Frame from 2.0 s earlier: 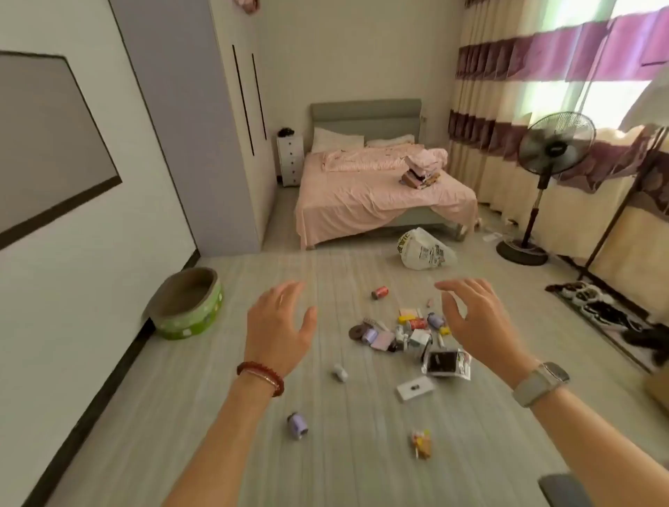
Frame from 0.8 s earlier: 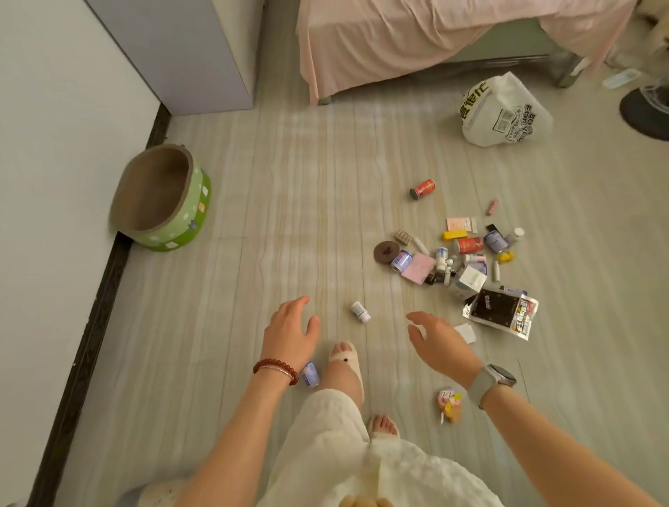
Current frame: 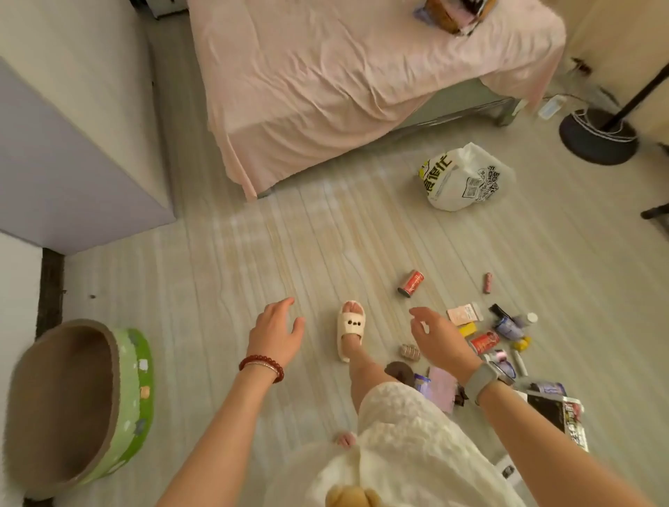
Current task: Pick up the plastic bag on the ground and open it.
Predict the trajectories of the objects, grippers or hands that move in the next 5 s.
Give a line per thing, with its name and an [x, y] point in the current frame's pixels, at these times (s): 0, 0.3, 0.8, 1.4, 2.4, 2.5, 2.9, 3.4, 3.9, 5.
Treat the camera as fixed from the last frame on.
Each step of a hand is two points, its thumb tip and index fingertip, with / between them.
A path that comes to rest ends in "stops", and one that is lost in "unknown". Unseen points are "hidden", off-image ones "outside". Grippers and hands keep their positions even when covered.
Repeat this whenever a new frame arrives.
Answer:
white plastic bag: [464, 178] [464, 178] [464, 178] [464, 178] [493, 188] [494, 191] [498, 194] [487, 185] [481, 210] [494, 179]
left hand: [299, 314]/[292, 295] [323, 177]/[318, 169] [383, 64]/[384, 62] [493, 85]/[493, 88] [492, 166]/[503, 175] [482, 163]/[499, 171] [538, 142]/[542, 158] [550, 171]/[545, 161] [536, 186]/[533, 180] [534, 158]/[532, 164]
right hand: [413, 319]/[408, 310] [410, 202]/[407, 203] [441, 107]/[444, 113] [495, 117]/[496, 127] [517, 181]/[509, 199] [531, 180]/[523, 201] [528, 178]/[525, 182] [520, 182]/[519, 188] [511, 186]/[511, 198] [489, 177]/[492, 179]

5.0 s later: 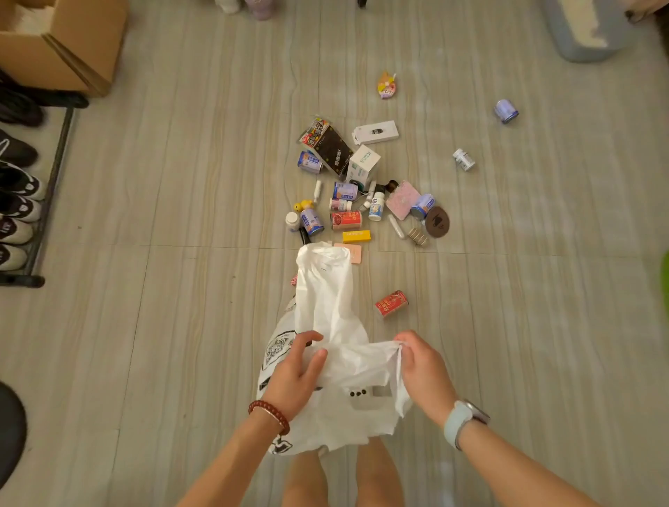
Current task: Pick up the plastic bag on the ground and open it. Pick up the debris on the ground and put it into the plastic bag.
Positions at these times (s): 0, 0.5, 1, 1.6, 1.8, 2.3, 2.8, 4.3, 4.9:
white plastic bag: [329, 366] [359, 385] [340, 381] [347, 392] [316, 379] [290, 345] [279, 320] [248, 303] [248, 303]
left hand: [328, 347]/[327, 341] [320, 346]/[324, 346] [330, 365]/[322, 339] [290, 337]/[298, 336] [316, 352]/[311, 334] [249, 307]/[247, 328] [244, 295]/[244, 297] [247, 265]/[242, 258] [287, 247]/[287, 231]
right hand: [407, 347]/[392, 344] [374, 371]/[365, 344] [388, 342]/[378, 332] [358, 349]/[361, 358] [374, 317]/[382, 343] [314, 305]/[314, 304] [295, 283]/[287, 278] [286, 248]/[283, 242] [337, 261]/[341, 240]

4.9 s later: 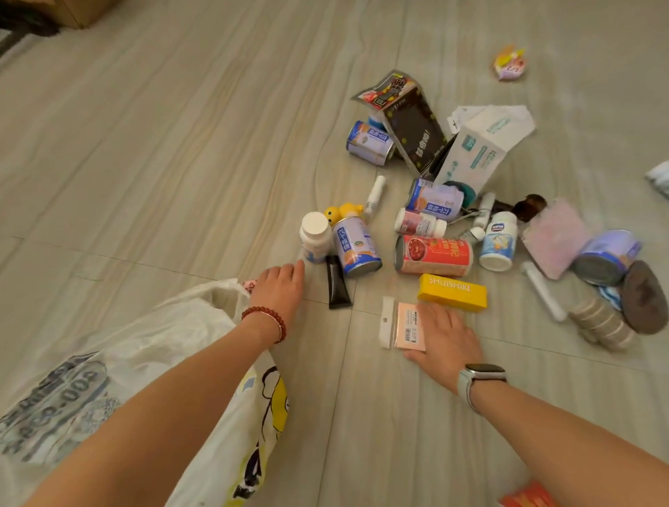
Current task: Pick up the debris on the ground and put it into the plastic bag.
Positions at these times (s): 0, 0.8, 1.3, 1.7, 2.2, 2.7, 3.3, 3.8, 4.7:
white plastic bag: [157, 397] [157, 397] [186, 424] [240, 382] [240, 382] [240, 382] [218, 372] [234, 339] [230, 355]
pink patterned lipstick tube: [251, 285] [121, 441] [202, 407] stops
flat peach packet: [408, 325] [141, 347] [252, 364] stops
white pill bottle with blue label: [315, 236] [315, 236] [315, 236] [315, 236] [320, 228] [211, 324] [193, 419] stops
purple drink can: [356, 246] [356, 246] [356, 246] [351, 243] [353, 243] [280, 261] [267, 302] stops
black cosmetic tube: [337, 282] [337, 282] [337, 282] [337, 282] [337, 282] [337, 282] [337, 282] [341, 287] [347, 295]
long yellow box: [453, 292] [453, 292] [453, 292] [453, 292] [453, 292] [453, 292] [453, 292] [453, 292] [414, 301]
left hand: [293, 292]/[300, 258] [119, 398]/[117, 374] [141, 404]/[139, 357] [229, 286]/[212, 255] [331, 238]/[321, 211] [231, 314]/[205, 262] [225, 353]/[201, 317] [267, 332]/[261, 287] [348, 289]/[351, 273]
right hand: [402, 347]/[417, 298] [116, 369]/[137, 342] [250, 376]/[228, 353] [345, 256]/[358, 243] [346, 256]/[370, 240] [282, 266]/[289, 234] [286, 312]/[297, 286] [333, 250]/[330, 254] [427, 311]/[427, 287]

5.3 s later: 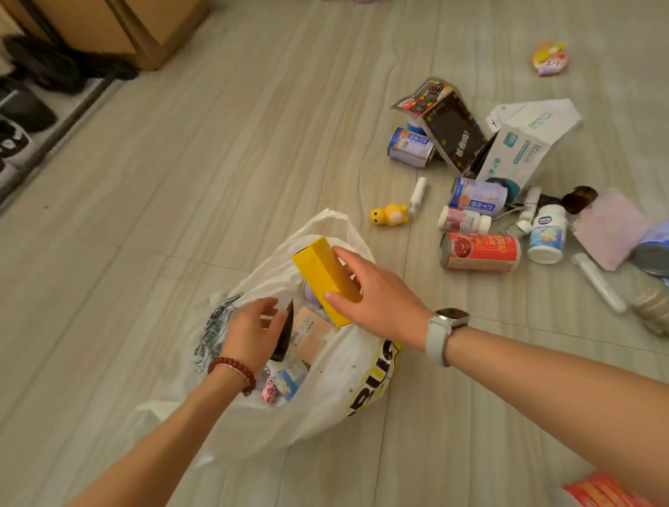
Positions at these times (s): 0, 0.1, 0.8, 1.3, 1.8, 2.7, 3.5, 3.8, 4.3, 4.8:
white plastic bag: [293, 350] [293, 350] [293, 350] [293, 350] [293, 350] [293, 350] [296, 339] [293, 332] [273, 302] [299, 319]
black cosmetic tube: [283, 332] [309, 345] stops
long yellow box: [326, 280] [310, 292] [319, 308] stops
red porridge can: [480, 252] [480, 252] [480, 252] [506, 252] [480, 255] [250, 333] [219, 341] stops
red porridge can: [604, 492] [604, 492] [604, 492] [563, 442] [504, 354] [326, 329] [321, 314] stops
left hand: [283, 306]/[278, 297] [267, 299]/[266, 285] [475, 342]/[482, 304] [493, 278]/[494, 226] [476, 262]/[451, 225] [277, 328]/[260, 318] [226, 312]/[226, 337] [200, 302]/[209, 320] [168, 293]/[176, 319] [220, 305]/[209, 274]
right hand: [323, 288]/[329, 239] [308, 302]/[312, 254] [557, 461]/[534, 383] [568, 456]/[576, 413] [500, 337]/[523, 331] [301, 347]/[314, 282] [346, 295]/[364, 255] [384, 274]/[389, 282] [353, 204]/[359, 201] [344, 413]/[295, 409]

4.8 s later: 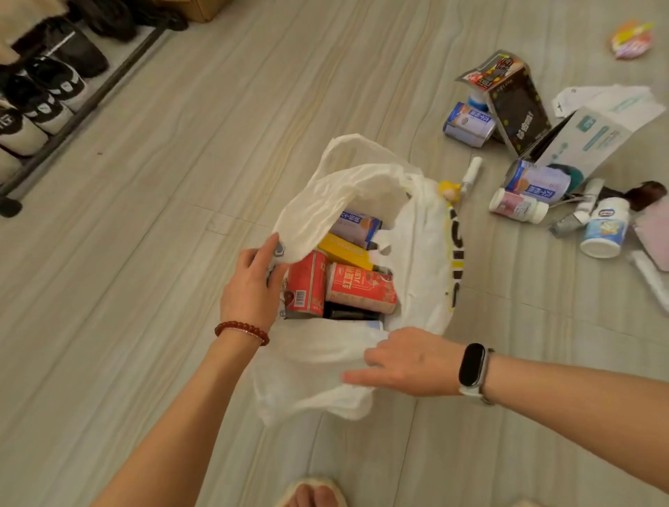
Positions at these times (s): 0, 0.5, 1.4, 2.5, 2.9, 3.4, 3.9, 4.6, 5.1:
white plastic bag: [355, 282] [397, 271] [384, 296] [355, 288] [338, 247] [342, 239] stops
small yellow toy figure: [450, 191] [450, 191] [450, 191] [450, 191] [450, 191] [450, 191] [452, 193] [353, 198] [324, 238]
white pill bottle with pink label: [518, 206] [518, 206] [518, 206] [518, 206] [518, 206] [518, 206] [487, 213] [445, 150] [382, 214]
left hand: [282, 260]/[272, 229] [353, 275]/[351, 287] [420, 195]/[409, 204] [249, 187]/[256, 221] [220, 158]/[231, 188] [404, 71]/[392, 60] [448, 194]/[443, 175] [390, 188]/[360, 164] [322, 191]/[301, 174]
right hand: [388, 376]/[346, 366] [531, 243]/[509, 224] [474, 270]/[469, 254] [449, 201]/[452, 203] [416, 122]/[413, 120] [525, 83]/[511, 77] [508, 244]/[502, 211] [482, 146]/[469, 100] [410, 182]/[385, 173]

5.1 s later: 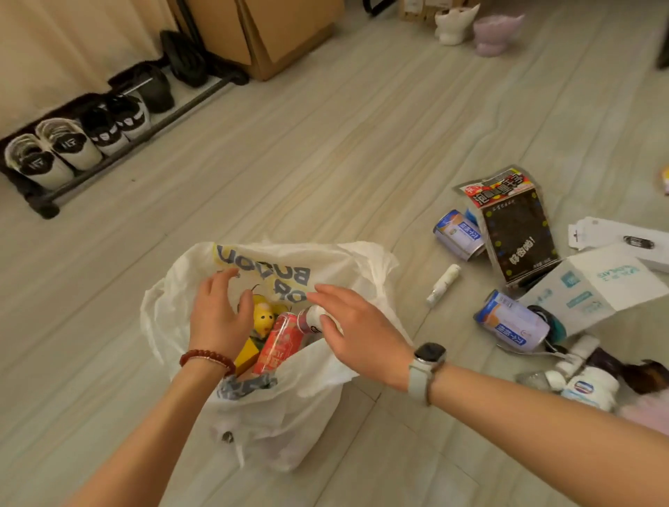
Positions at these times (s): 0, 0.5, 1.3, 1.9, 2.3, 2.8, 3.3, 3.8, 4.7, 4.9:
white plastic bag: [272, 345] [272, 345] [272, 345] [295, 350] [283, 348] [284, 358] [276, 337] [316, 319] [371, 299] [371, 299]
white pill bottle with pink label: [314, 320] [336, 321] [336, 321] [336, 321] [336, 321] [336, 321] [336, 321] [336, 321] hidden hidden
small white tube: [443, 284] [451, 276] [300, 282] [273, 310] [248, 337] [248, 337] [248, 337] [248, 337] hidden hidden
purple drink can: [512, 321] [501, 314] [421, 289] [222, 326] [232, 319] [232, 319] [232, 319] [232, 319] hidden hidden
left hand: [247, 289]/[236, 266] [446, 277]/[437, 257] [290, 291]/[291, 286] [200, 325]/[168, 304] [187, 313]/[175, 292] [193, 330]/[197, 336] [179, 285]/[187, 290] [240, 294]/[221, 282] [564, 387]/[560, 361] [534, 383]/[537, 360]
right hand: [323, 309]/[307, 290] [483, 344]/[503, 311] [398, 286]/[414, 257] [248, 344]/[239, 318] [286, 394]/[275, 365] [373, 294]/[385, 255] [370, 229]/[368, 245] [398, 240]/[398, 215] [615, 465]/[631, 459] [613, 466]/[623, 468]

